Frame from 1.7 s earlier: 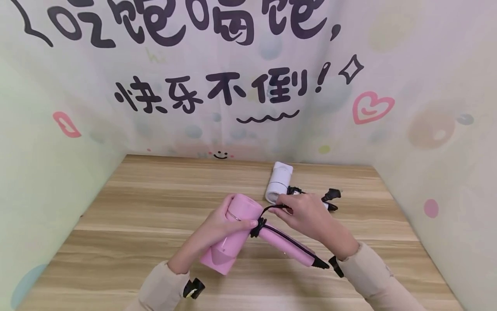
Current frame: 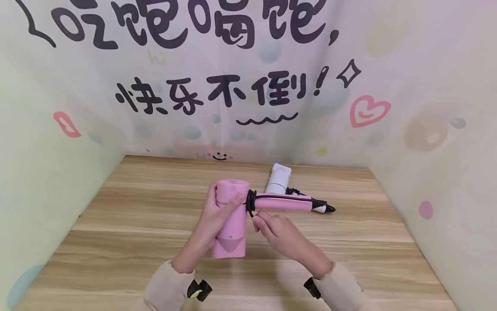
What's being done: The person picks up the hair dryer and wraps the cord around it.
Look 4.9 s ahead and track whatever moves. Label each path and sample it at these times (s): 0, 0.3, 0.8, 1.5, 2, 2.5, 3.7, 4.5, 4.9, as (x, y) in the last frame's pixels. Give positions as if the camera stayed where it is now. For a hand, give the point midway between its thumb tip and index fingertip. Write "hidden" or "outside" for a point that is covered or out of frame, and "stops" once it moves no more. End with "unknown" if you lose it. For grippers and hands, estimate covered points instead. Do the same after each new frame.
pink hair dryer with black cord: (239, 211) (242, 213) (243, 213) (243, 214) (241, 221) (241, 232) (244, 227) (243, 218) (244, 196)
left hand: (234, 188) (236, 191) (236, 191) (237, 193) (240, 199) (247, 209) (243, 203) (229, 201) (237, 195)
right hand: (255, 224) (254, 223) (257, 217) (252, 208) (268, 209) (269, 214) (260, 213) (254, 218) (249, 208)

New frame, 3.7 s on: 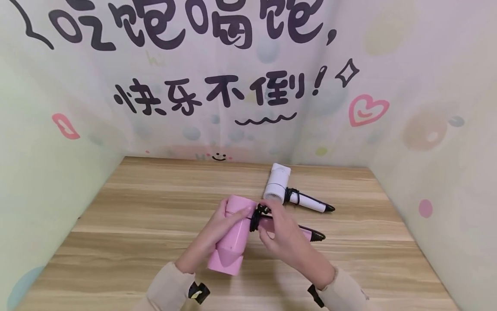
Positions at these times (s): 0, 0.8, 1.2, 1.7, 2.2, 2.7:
pink hair dryer with black cord: (242, 227) (242, 218) (243, 196) (234, 181) (236, 172) (235, 174)
left hand: (242, 203) (228, 202) (236, 195) (232, 178) (234, 169) (232, 171)
right hand: (259, 214) (253, 218) (248, 208) (241, 195) (244, 188) (247, 190)

